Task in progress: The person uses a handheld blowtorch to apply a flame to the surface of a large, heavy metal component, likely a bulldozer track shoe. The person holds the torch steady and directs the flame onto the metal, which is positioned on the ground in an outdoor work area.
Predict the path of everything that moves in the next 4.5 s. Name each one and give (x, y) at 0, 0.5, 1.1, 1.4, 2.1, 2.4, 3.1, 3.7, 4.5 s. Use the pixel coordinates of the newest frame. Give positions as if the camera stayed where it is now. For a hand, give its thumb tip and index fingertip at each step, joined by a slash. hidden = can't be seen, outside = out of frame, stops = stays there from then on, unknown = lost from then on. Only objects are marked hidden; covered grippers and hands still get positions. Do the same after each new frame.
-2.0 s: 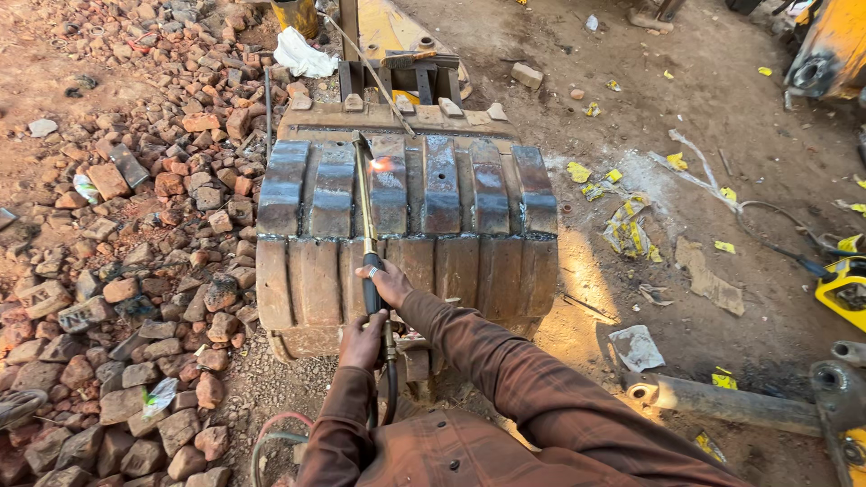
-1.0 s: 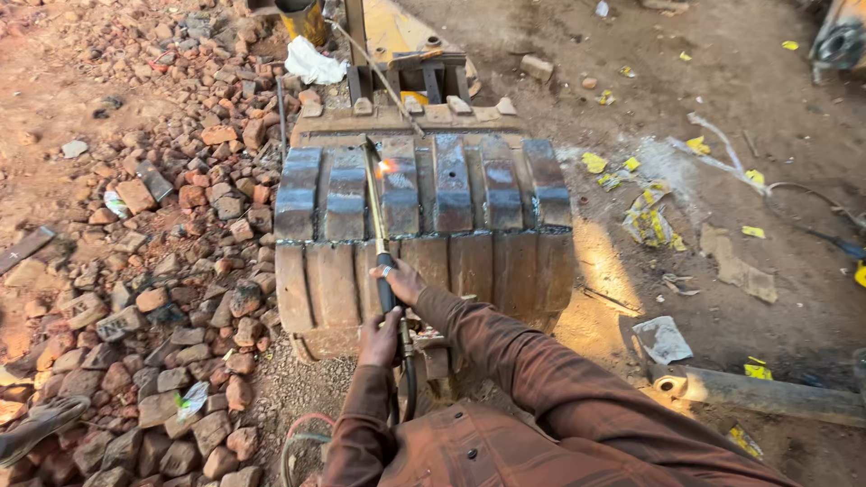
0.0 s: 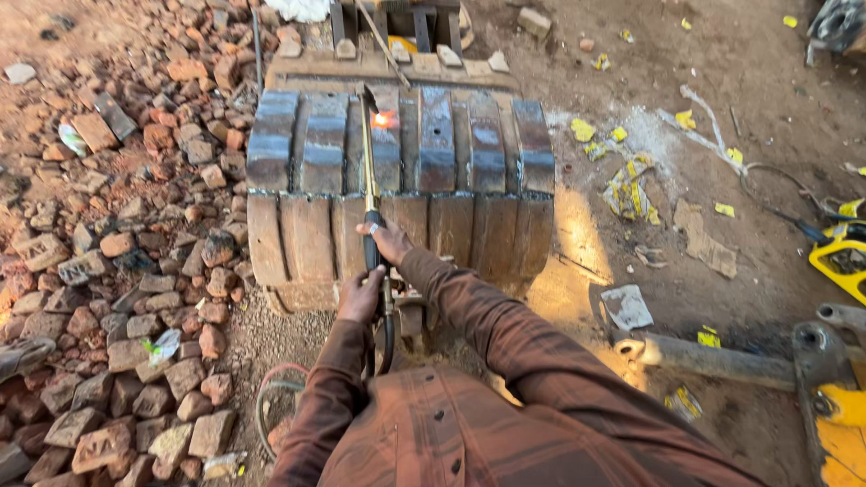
right hand: (360, 226)/(364, 224) (367, 227)/(373, 229) (376, 231)/(381, 226) (378, 230)/(384, 224) (373, 231)/(378, 228) (372, 230)/(375, 231) (361, 231)/(367, 231) (360, 231)/(366, 231) (370, 230)/(376, 230)

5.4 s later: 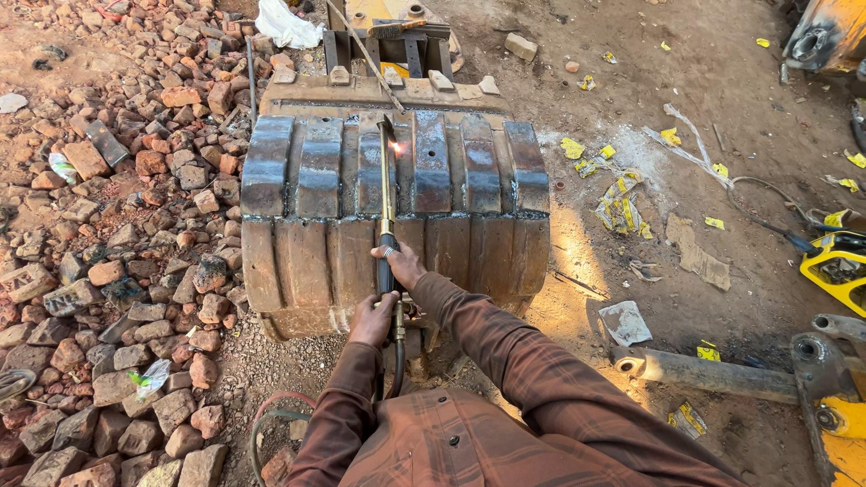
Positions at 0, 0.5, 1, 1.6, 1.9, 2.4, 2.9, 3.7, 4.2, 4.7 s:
brass gas torch with black grip: (387, 226) (385, 226) (373, 225) (362, 225) (361, 226) (363, 225) (371, 226) (384, 225) (387, 227) (380, 226)
left hand: (395, 291)/(388, 301) (393, 291)/(389, 302) (385, 289)/(380, 300) (377, 289)/(376, 302) (375, 289)/(371, 300) (376, 289)/(377, 301) (382, 290)/(379, 302) (392, 291)/(392, 298) stops
right hand: (375, 250)/(382, 248) (374, 250)/(379, 250) (364, 250)/(370, 250) (354, 251)/(361, 253) (351, 251)/(359, 251) (352, 249)/(359, 251) (360, 251)/(364, 250) (374, 252)/(378, 247) (376, 253)/(380, 248) (370, 251)/(374, 251)

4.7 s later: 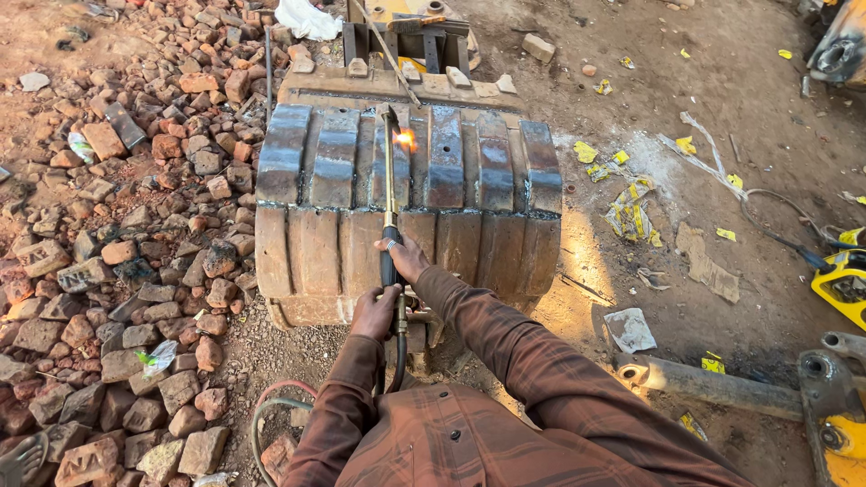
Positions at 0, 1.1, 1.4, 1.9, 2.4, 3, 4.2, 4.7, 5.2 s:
brass gas torch with black grip: (391, 219) (372, 217) (373, 218) (374, 216) (377, 217) (385, 219) (393, 220) stops
right hand: (380, 244)/(384, 244) (362, 242)/(369, 241) (363, 243)/(371, 243) (365, 242)/(372, 243) (366, 243)/(372, 242) (374, 244)/(379, 242) (381, 247)/(389, 242) stops

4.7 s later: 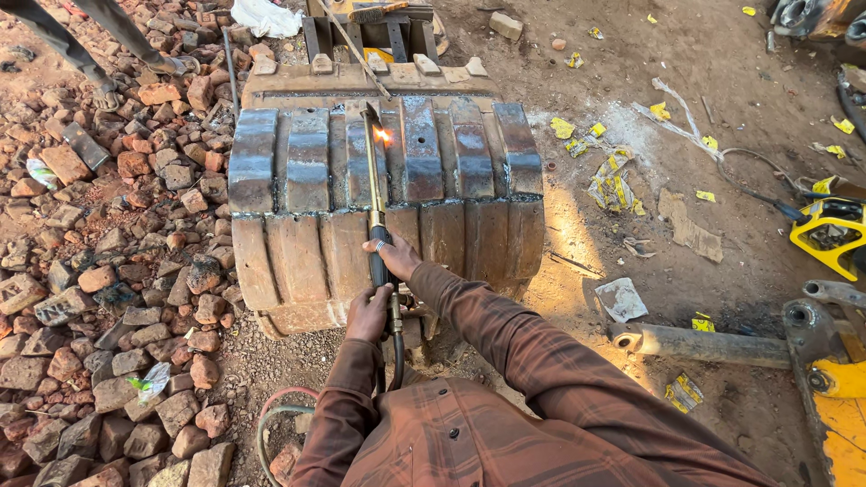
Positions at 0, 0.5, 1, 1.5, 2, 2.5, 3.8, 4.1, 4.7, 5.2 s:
brass gas torch with black grip: (377, 218) (380, 218) (379, 218) (375, 217) (368, 218) (360, 219) stops
left hand: (388, 283)/(392, 294) (389, 282)/(388, 292) (389, 283)/(390, 297) (387, 282)/(388, 297) (382, 282)/(383, 298) (376, 283)/(376, 298) stops
right hand: (366, 246)/(373, 239) (368, 245)/(374, 239) (368, 245)/(373, 240) (366, 245)/(370, 241) (359, 245)/(364, 245) (351, 245)/(355, 244) stops

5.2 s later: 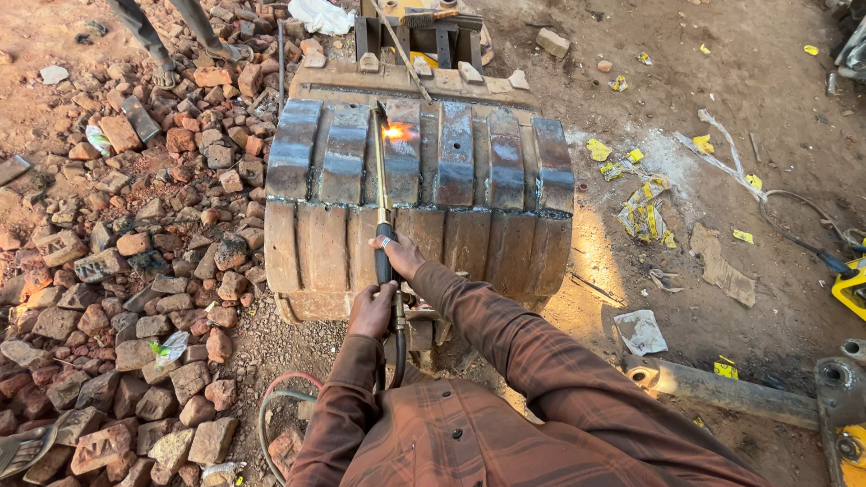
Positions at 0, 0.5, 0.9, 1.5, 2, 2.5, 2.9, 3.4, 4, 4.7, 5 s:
brass gas torch with black grip: (384, 216) (392, 216) (397, 217) (405, 217) (410, 215) (404, 215) (398, 214) (387, 212) (379, 212) (389, 214) (394, 215)
left hand: (393, 281)/(392, 295) (399, 280)/(398, 295) (401, 283)/(403, 295) (408, 281)/(409, 290) (412, 280)/(412, 292) (410, 278)/(411, 290) (405, 277)/(406, 292) (398, 275)/(399, 289) (390, 277)/(389, 291) (396, 279)/(395, 294) (401, 280)/(399, 295)
right hand: (373, 241)/(378, 240) (379, 241)/(382, 241) (384, 242)/(388, 242) (392, 242)/(396, 240) (397, 239)/(402, 236) (392, 238)/(396, 238) (386, 238)/(390, 240) (378, 237)/(384, 237) (369, 238)/(375, 237) (377, 239)/(380, 239) (383, 240)/(386, 240)

